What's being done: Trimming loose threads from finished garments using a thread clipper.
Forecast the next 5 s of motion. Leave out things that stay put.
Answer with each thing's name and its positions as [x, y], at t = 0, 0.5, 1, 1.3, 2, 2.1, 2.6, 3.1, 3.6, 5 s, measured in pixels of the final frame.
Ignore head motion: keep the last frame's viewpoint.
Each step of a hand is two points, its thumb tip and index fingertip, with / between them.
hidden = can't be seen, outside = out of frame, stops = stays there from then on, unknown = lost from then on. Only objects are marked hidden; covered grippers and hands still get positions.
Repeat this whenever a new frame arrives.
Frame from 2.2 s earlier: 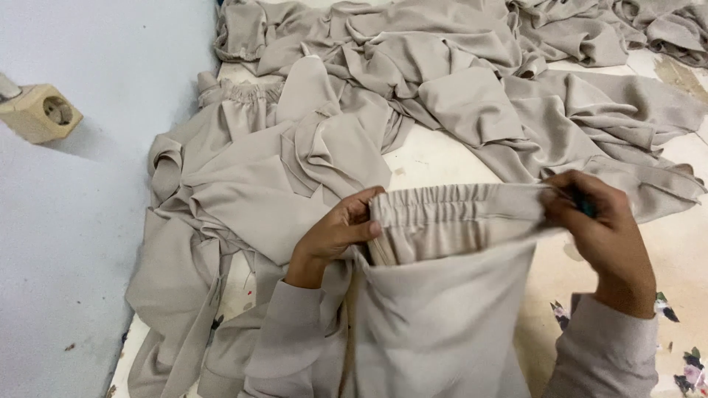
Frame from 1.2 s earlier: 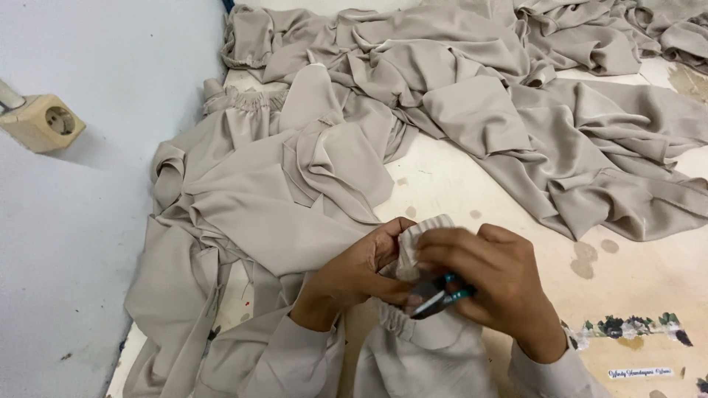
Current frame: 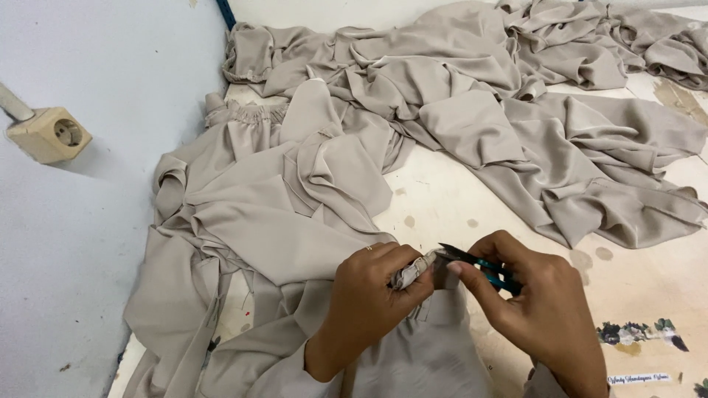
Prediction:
beige trousers with elastic waistband: [429, 337] [423, 336] [442, 313] [438, 314] [422, 320] [418, 319] [425, 335] [492, 319] [475, 314] [456, 311]
teal thread clipper with black blades: [481, 269] [483, 266] [564, 236] [548, 238] [470, 265] [474, 255] [484, 245] [520, 223] [558, 198] [471, 240]
left hand: [432, 267]/[412, 276] [441, 294]/[422, 252] [370, 223]/[382, 218] [401, 268]/[400, 226] [404, 284]/[407, 225] [400, 283]/[394, 219] [416, 304]/[409, 274] [487, 323]/[455, 302] [424, 252]/[419, 244] [450, 328]/[407, 329]
right hand: [457, 268]/[477, 268] [477, 274]/[453, 253] [533, 235]/[543, 216] [517, 246]/[528, 231] [445, 267]/[439, 216] [455, 252]/[444, 225] [442, 264]/[440, 243] [501, 213]/[521, 205] [541, 194]/[523, 199] [435, 242]/[437, 225]

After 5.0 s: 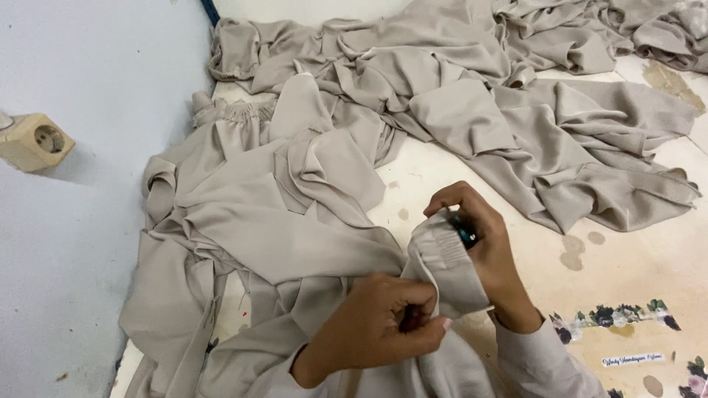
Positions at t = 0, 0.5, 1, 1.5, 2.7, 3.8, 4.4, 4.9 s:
beige trousers with elastic waistband: [451, 304] [422, 325] [395, 338] [447, 388] outside [488, 386] outside outside
teal thread clipper with black blades: [465, 232] [421, 239] [480, 288] [587, 321] [502, 386] [638, 355] [623, 393] [531, 345]
left hand: [446, 322]/[403, 325] [408, 320]/[365, 296] [405, 270]/[382, 252] [459, 349]/[428, 285] outside [417, 395]/[404, 343] [376, 343]/[393, 328] [373, 353]/[370, 323]
right hand: [428, 236]/[430, 218] [417, 228]/[399, 220] [460, 287]/[448, 280] [541, 311]/[569, 289] [473, 393]/[467, 366] [545, 343]/[541, 322] [573, 355]/[578, 357] [498, 352]/[489, 345]

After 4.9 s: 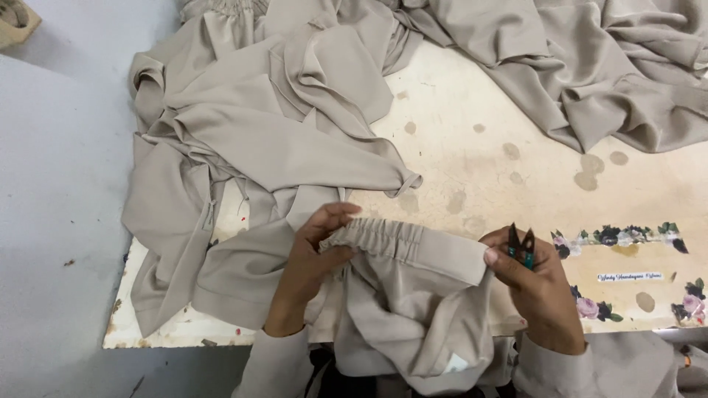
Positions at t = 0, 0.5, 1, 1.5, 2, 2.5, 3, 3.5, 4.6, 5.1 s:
beige trousers with elastic waistband: [418, 304] [425, 305] [404, 312] [394, 314] [429, 319] [435, 320] [433, 320] [414, 327] [417, 339] [420, 317]
teal thread clipper with black blades: [522, 251] [510, 234] [502, 249] [452, 286] [500, 272] [491, 265] [533, 269] [480, 343] [447, 293] [463, 274]
left hand: [360, 250]/[359, 222] [389, 296]/[376, 220] [377, 280]/[394, 223] [377, 268]/[377, 224] [385, 273]/[394, 252] [428, 281]/[414, 280] [426, 279]/[419, 272] [421, 264]/[415, 260] [424, 284]/[421, 267] [375, 238]/[361, 203]
right hand: [487, 257]/[480, 251] [471, 227]/[474, 218] [474, 243]/[471, 240] [418, 292]/[417, 282] [465, 266]/[469, 265] [455, 261]/[457, 259] [501, 249]/[490, 253] [448, 324]/[439, 323] [433, 294]/[445, 272] [430, 278]/[440, 284]

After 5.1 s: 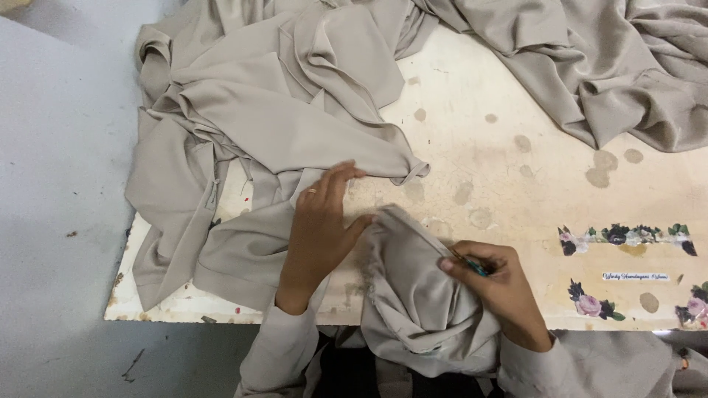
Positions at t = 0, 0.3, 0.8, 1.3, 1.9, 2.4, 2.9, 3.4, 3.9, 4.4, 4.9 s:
teal thread clipper with black blades: [473, 263] [456, 262] [497, 283] [496, 304] [583, 347] [466, 267] [459, 268] [510, 294] [473, 275] [477, 279] [473, 282]
left hand: [386, 221]/[373, 185] [419, 241]/[415, 237] [401, 241]/[412, 244] [447, 276]/[409, 260] [431, 263]/[403, 244] [439, 272]/[401, 254] [435, 275]/[402, 255] [426, 266]/[403, 245] [434, 267]/[415, 241] [429, 260]/[414, 240] [423, 263]/[411, 241]
right hand: [439, 265]/[449, 272] [431, 266]/[423, 248] [467, 278]/[464, 277] [492, 292]/[470, 262] [537, 343]/[524, 351] [473, 269]/[475, 258] [472, 266]/[470, 260] [492, 292]/[483, 273] [465, 275]/[467, 268] [469, 276]/[476, 271] [465, 281]/[476, 271]

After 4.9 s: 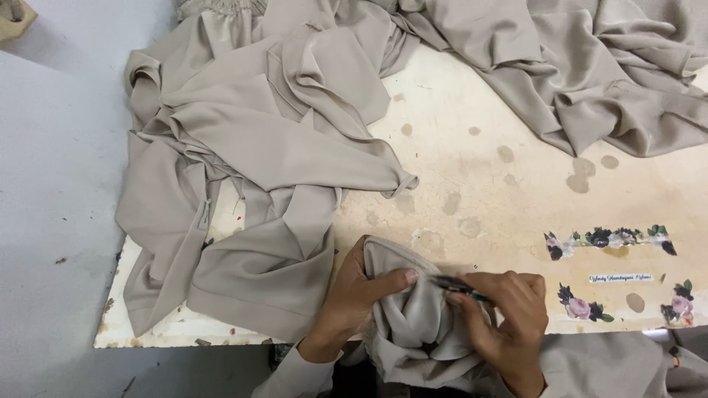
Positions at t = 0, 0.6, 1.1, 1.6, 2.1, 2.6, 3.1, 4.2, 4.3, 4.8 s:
teal thread clipper with black blades: [462, 290] [462, 315] [470, 289] [470, 286] [493, 302] [455, 284] [475, 279] hidden hidden [479, 344]
left hand: [414, 272]/[401, 252] [412, 265]/[404, 255] [401, 250]/[391, 246] [399, 252]/[392, 239] [392, 247]/[388, 229] [399, 251]/[398, 237] [401, 254]/[386, 241] [403, 265]/[409, 266] [398, 259]/[403, 269] [379, 281]/[405, 292]
right hand: [455, 288]/[465, 279] [473, 299]/[441, 280] [454, 298]/[463, 273] [447, 291]/[456, 272] [473, 318]/[479, 294] [445, 290]/[451, 273] [447, 304]/[457, 261] [462, 294]/[468, 310] [456, 304]/[458, 311] [434, 320]/[442, 311]

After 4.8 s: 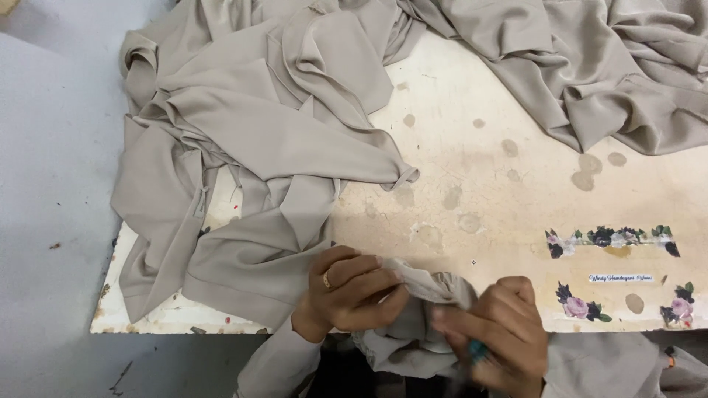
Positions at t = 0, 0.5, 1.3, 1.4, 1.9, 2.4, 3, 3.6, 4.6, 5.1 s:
teal thread clipper with black blades: [477, 349] [472, 318] [455, 333] [478, 330] [462, 289] [461, 294] [474, 341] [464, 296] [448, 294] [563, 349]
left hand: [376, 281]/[403, 293] [394, 303]/[398, 314] [382, 314]/[382, 328] [371, 312]/[378, 327] [382, 293]/[391, 302] [392, 294]/[398, 301] [412, 278]/[414, 289] [389, 300]/[401, 316] [394, 301]/[404, 316] [413, 302]/[414, 306]
right hand: [432, 323]/[441, 314] [439, 312]/[451, 285] [427, 305]/[424, 300] [439, 313]/[439, 316] [455, 302]/[455, 278] [454, 302]/[454, 280] [443, 320]/[447, 317] [461, 299]/[463, 286] [452, 296]/[455, 285] [531, 339]/[504, 332]

